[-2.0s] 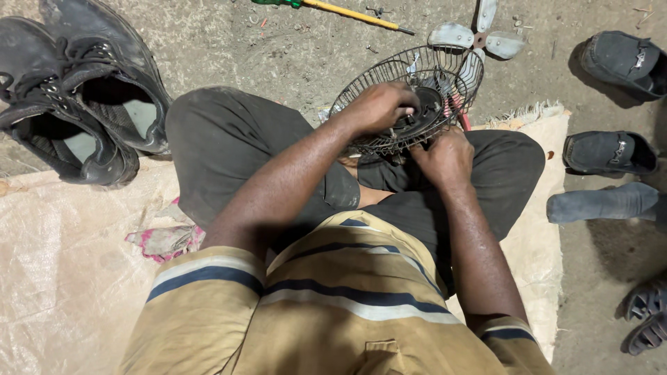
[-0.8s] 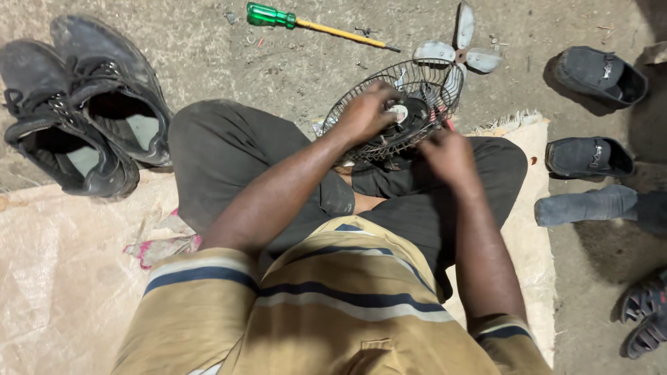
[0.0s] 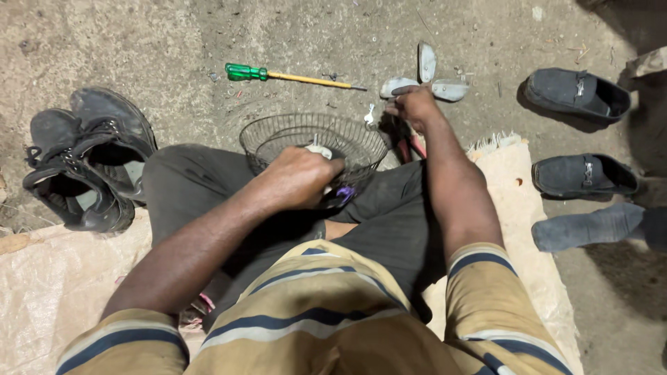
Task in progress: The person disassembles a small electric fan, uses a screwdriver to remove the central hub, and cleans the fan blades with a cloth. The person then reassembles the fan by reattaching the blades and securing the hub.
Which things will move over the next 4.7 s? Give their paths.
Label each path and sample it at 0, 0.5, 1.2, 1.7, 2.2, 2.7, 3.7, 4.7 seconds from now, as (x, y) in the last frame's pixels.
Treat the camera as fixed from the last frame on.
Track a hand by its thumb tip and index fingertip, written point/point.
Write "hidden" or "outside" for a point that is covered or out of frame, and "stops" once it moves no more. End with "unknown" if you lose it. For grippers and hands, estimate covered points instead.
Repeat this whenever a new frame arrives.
black fan body with wire guard: (315, 154) (309, 163) (302, 160) (296, 138) (296, 150) stops
four-blade metal fan propeller: (425, 87) (419, 103) (436, 72) (432, 80) (427, 77) (464, 71) (432, 96) (434, 101)
small dark gray scrubbing pad: hidden (387, 135) (387, 135) (387, 135) (387, 135) (387, 135) (375, 127) (390, 94)
left hand: (320, 188)/(332, 171) (301, 196)/(331, 176) (300, 201)/(313, 171) (341, 164)/(337, 136) (102, 196)/(79, 187) (135, 230)/(125, 220) (367, 114)/(365, 109) (371, 76)/(370, 67)
right hand: (400, 99)/(396, 93) (409, 74)/(410, 60) (433, 76)/(436, 64) (448, 92)/(420, 70) (461, 81)/(425, 67) (507, 80)/(465, 56) (466, 114)/(424, 96) (464, 114)/(420, 98)

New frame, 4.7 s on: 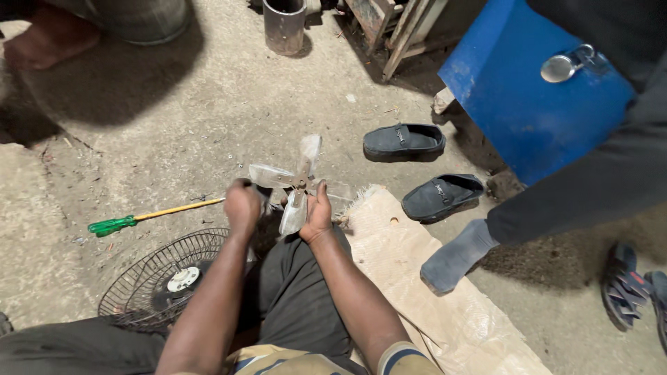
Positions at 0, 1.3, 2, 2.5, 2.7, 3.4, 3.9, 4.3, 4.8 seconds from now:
four-blade metal fan propeller: (300, 183) (285, 186) (269, 192) (272, 190) (273, 187) (268, 190) stops
small dark gray scrubbing pad: (257, 195) (261, 219) (274, 234) (253, 220) (273, 226) (274, 232) (275, 246) (269, 247) (270, 219)
left hand: (247, 188)/(245, 182) (262, 206)/(254, 196) (281, 230)/(259, 213) (252, 216)/(247, 207) (270, 222)/(260, 212) (281, 227)/(281, 212) (283, 252)/(278, 234) (277, 247)/(276, 234) (276, 227)/(277, 218)
right hand: (325, 182)/(289, 186) (311, 179)/(271, 185) (305, 182)/(253, 188) (291, 185)/(263, 172) (302, 177)/(261, 171) (310, 184)/(261, 176) (308, 181)/(260, 176) (307, 182)/(260, 175) (299, 178)/(246, 185)

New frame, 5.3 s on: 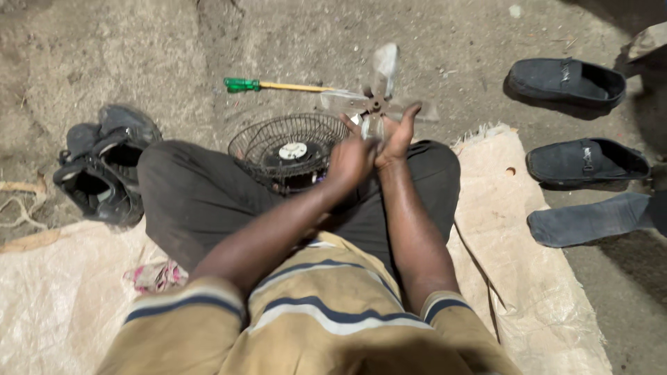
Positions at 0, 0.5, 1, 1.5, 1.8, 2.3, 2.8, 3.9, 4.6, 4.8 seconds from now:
four-blade metal fan propeller: (377, 105) (377, 100) (373, 108) (379, 99) (376, 104) (369, 99) (380, 108) (383, 97) (390, 85) (387, 91)
small dark gray scrubbing pad: (370, 147) (373, 110) (369, 148) (375, 114) (375, 120) (370, 115) (372, 155) (377, 148) (382, 124) (376, 132)
left hand: (380, 138)/(381, 133) (378, 134)/(378, 126) (379, 136)/(378, 129) (374, 131)/(373, 124) (373, 137)/(373, 131) (373, 136)/(373, 131) (375, 143)/(376, 135) (378, 142)/(381, 137) (390, 131)/(391, 123) (383, 130)/(383, 127)
right hand: (423, 106)/(377, 86) (423, 109)/(366, 98) (419, 109)/(367, 91) (412, 118)/(371, 93) (415, 116)/(369, 96) (415, 117)/(362, 98) (425, 112)/(372, 91) (435, 112)/(378, 88) (416, 107)/(383, 92) (429, 107)/(377, 95)

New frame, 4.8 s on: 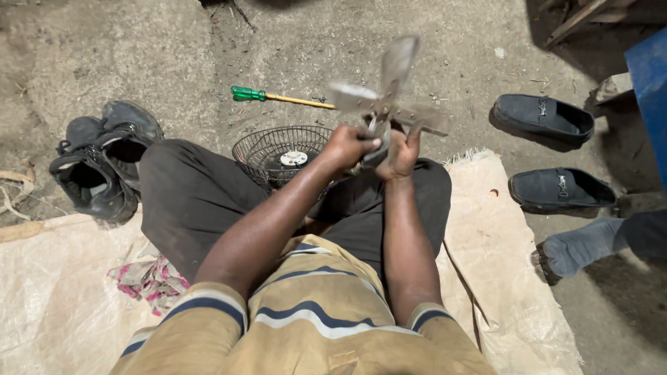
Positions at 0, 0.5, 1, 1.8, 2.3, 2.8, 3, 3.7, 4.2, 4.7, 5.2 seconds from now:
four-blade metal fan propeller: (384, 107) (376, 104) (372, 118) (374, 119) (373, 112) (382, 109) (374, 109) (362, 107) (371, 118) (373, 116) (391, 117)
small dark gray scrubbing pad: (370, 145) (363, 153) (375, 138) (373, 158) (367, 119) (373, 158) (362, 135) (351, 134) (361, 128) (355, 133) (357, 144)
left hand: (377, 143)/(377, 141) (370, 149)/(371, 147) (377, 153)/(378, 147) (376, 151)/(380, 144) (372, 143)/(372, 139) (373, 151)/(373, 144) (369, 144)/(366, 136) (351, 126)/(351, 121) (362, 132)/(360, 124) (362, 130)/(358, 126) (367, 142)/(353, 133)
right hand: (422, 123)/(374, 110) (408, 124)/(376, 112) (391, 123)/(373, 113) (401, 126)/(370, 112) (386, 124)/(373, 111) (393, 123)/(377, 108) (388, 124)/(373, 114) (373, 123)/(365, 127) (379, 124)/(366, 126) (374, 126)/(363, 130) (388, 125)/(377, 127)

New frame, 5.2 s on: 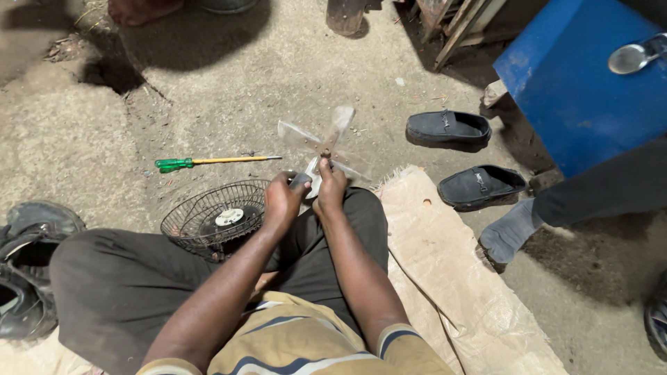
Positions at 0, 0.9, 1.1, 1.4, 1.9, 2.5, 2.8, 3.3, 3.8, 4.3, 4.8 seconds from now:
four-blade metal fan propeller: (325, 151) (317, 145) (316, 151) (315, 149) (318, 147) (314, 142) (311, 147) (313, 143) (308, 146) (298, 143) (318, 149)
small dark gray scrubbing pad: (300, 181) (288, 155) (288, 175) (293, 176) (298, 164) (297, 171) (304, 180) (302, 184) (293, 162) (287, 167) (301, 188)
left hand: (309, 177)/(295, 172) (298, 162)/(292, 163) (301, 162)/(294, 164) (304, 166)/(298, 168) (307, 173)/(300, 170) (310, 180)/(300, 176) (310, 180)/(302, 175) (308, 181)/(298, 175) (304, 163)/(299, 162) (292, 163)/(287, 160) (305, 180)/(295, 178)
right hand: (324, 159)/(315, 162) (321, 156)/(310, 160) (322, 159)/(309, 161) (320, 159)/(308, 162) (324, 155)/(313, 156) (321, 154)/(312, 155) (330, 154)/(307, 151) (344, 154)/(306, 145) (320, 155)/(308, 145) (309, 162)/(322, 150) (327, 155)/(305, 150)

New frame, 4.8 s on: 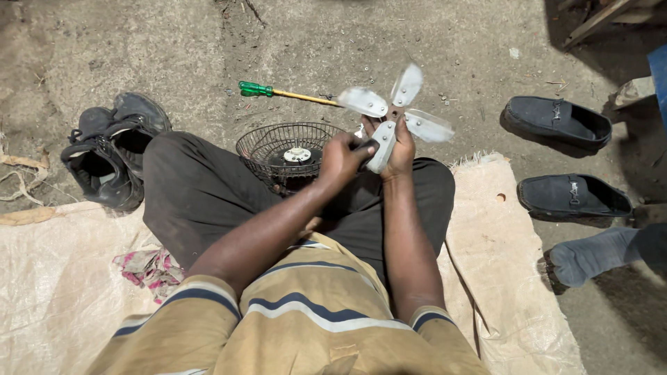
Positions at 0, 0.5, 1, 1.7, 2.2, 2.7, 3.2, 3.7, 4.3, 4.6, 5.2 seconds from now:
four-blade metal fan propeller: (395, 112) (396, 113) (396, 114) (385, 123) (386, 119) (402, 126) (402, 126) (389, 125) (383, 127) (387, 131) (391, 134)
small dark gray scrubbing pad: (366, 150) (368, 130) (371, 131) (372, 148) (371, 136) (365, 149) (372, 163) (387, 138) (369, 164) stops
left hand: (372, 143)/(362, 138) (374, 131)/(369, 125) (373, 141)/(370, 128) (371, 149)/(371, 142) (365, 154)/(368, 142) (365, 144)/(358, 133) (375, 162)/(371, 154) (375, 159)/(385, 148) (372, 161)/(381, 153) (370, 168)/(379, 154) (364, 165)/(374, 153)
right hand: (403, 121)/(381, 110) (404, 116)/(390, 105) (422, 121)/(390, 104) (409, 128)/(377, 111) (409, 126)/(374, 111) (420, 130)/(394, 109) (421, 130)/(390, 109) (412, 128)/(383, 113) (412, 133)/(375, 116) stops

